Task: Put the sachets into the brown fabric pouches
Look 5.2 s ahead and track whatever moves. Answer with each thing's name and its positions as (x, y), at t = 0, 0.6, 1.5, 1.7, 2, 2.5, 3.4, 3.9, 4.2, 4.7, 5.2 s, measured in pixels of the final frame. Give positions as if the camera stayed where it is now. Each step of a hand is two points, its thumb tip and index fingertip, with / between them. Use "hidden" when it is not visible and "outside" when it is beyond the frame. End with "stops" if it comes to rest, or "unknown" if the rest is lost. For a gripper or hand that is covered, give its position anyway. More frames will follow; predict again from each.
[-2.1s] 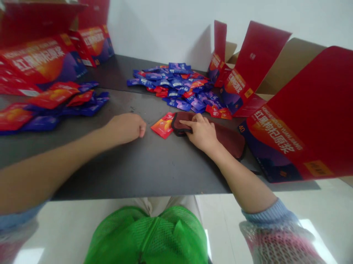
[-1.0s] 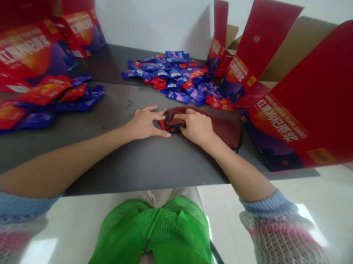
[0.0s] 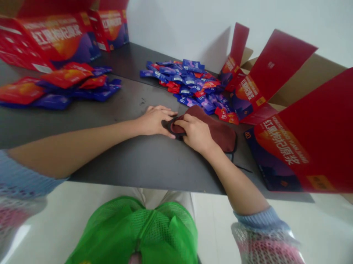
brown fabric pouch with black trim: (210, 131) (214, 125) (220, 127) (214, 128) (215, 125) (235, 133) (208, 139) (229, 140) (230, 142) (213, 141) (220, 142)
red and orange sachet: (180, 128) (174, 129) (179, 130) (175, 131) (176, 131) (185, 126) (180, 118) (180, 119) (184, 119) (197, 126) (182, 131)
left hand: (177, 137)/(179, 122) (174, 131)/(179, 121) (177, 128)/(180, 120) (173, 125)/(179, 124) (158, 126)/(179, 122) (157, 124)/(175, 122) (157, 130)/(168, 120) (161, 126)/(178, 113) (160, 128)/(183, 129) (148, 134)/(171, 147) (144, 132)/(175, 143)
right hand: (184, 129)/(175, 124) (202, 137)/(184, 134) (201, 131)/(187, 119) (189, 136)/(178, 116) (188, 132)/(183, 128) (211, 115)/(203, 108) (191, 140)/(188, 138) (201, 123)/(209, 109) (207, 130)/(199, 120) (188, 145)/(172, 136) unknown

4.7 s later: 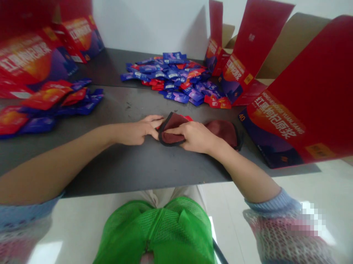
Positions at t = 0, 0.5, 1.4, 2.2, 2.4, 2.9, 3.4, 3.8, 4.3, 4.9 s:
brown fabric pouch with black trim: (205, 131) (212, 130) (224, 130) (204, 131) (209, 132) (227, 133) (213, 129) (225, 131) (211, 133) (209, 129)
red and orange sachet: (188, 119) (174, 128) (174, 129) (185, 120) (166, 132) (174, 127) (167, 133) (173, 128) (177, 122) (173, 127)
left hand: (139, 137)/(166, 146) (135, 136)/(169, 140) (136, 138)/(168, 142) (137, 138)/(163, 142) (134, 137)/(165, 142) (132, 138)/(167, 142) stops

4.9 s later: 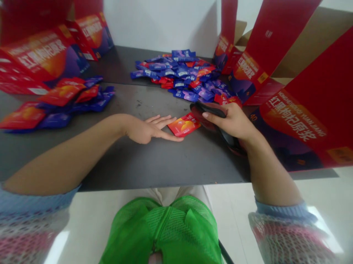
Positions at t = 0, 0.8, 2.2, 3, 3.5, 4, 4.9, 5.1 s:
brown fabric pouch with black trim: (222, 128) (236, 122) (214, 127) (239, 121) (224, 125) (219, 135) (224, 132) (238, 127)
right hand: (204, 114)/(200, 109) (195, 116)/(195, 114) (181, 139)/(175, 131) (201, 110)/(205, 115) (187, 129)/(189, 126) (197, 132)/(195, 133) (194, 123)/(202, 126) (199, 118)/(206, 117)

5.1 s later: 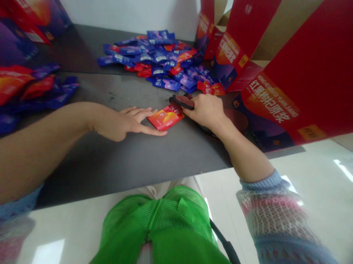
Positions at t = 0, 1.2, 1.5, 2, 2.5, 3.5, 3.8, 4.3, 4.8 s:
brown fabric pouch with black trim: (221, 116) (220, 112) (192, 118) (204, 115) (214, 120) (201, 122) (216, 114) (210, 110) (219, 112)
red and orange sachet: (166, 117) (167, 118) (170, 109) (160, 120) (168, 118) (161, 119) (167, 118) (164, 120) (167, 117)
left hand: (127, 141)/(158, 132) (121, 138)/(160, 134) (121, 138)/(160, 133) (118, 136)/(161, 134) (119, 136)/(161, 134) (118, 138)/(161, 135) (119, 138)/(161, 135) (118, 136)/(162, 134) (119, 135)/(163, 134)
right hand: (182, 109)/(189, 108) (183, 102)/(190, 106) (166, 128)/(167, 124) (168, 111)/(175, 114) (186, 103)/(194, 105) (178, 121)/(183, 120) (184, 109)/(191, 107) (173, 117)/(178, 114) (190, 104)/(198, 104)

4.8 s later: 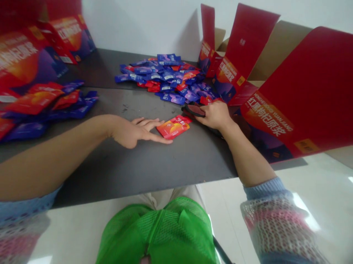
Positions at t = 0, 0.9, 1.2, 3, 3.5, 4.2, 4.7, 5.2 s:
brown fabric pouch with black trim: (221, 123) (218, 125) (219, 124) (204, 128) (224, 124) (202, 127) (214, 129) (224, 123)
red and orange sachet: (173, 128) (173, 130) (173, 129) (179, 119) (174, 128) (167, 134) (170, 134) (178, 129)
right hand: (193, 116)/(201, 116) (181, 123)/(191, 122) (181, 124)/(189, 122) (172, 138)/(167, 133) (193, 114)/(200, 117) (179, 128)/(164, 104) (181, 124)/(174, 125) (198, 117)/(184, 108)

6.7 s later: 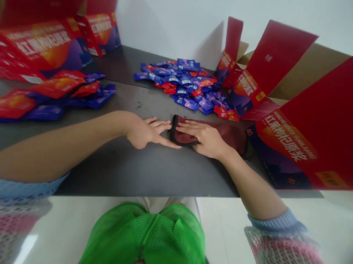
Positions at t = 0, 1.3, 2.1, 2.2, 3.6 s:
brown fabric pouch with black trim: (216, 135) (224, 135) (234, 113) (227, 116) (220, 130)
red and orange sachet: hidden (192, 142) (197, 123) (195, 124) (181, 135)
left hand: (140, 145)/(173, 148) (145, 140)/(175, 145) (185, 126)/(183, 128) unknown
right hand: (196, 145)/(176, 130) (199, 129)/(190, 124) (245, 105)/(236, 96) (232, 111)/(223, 102) (195, 126)/(182, 117)

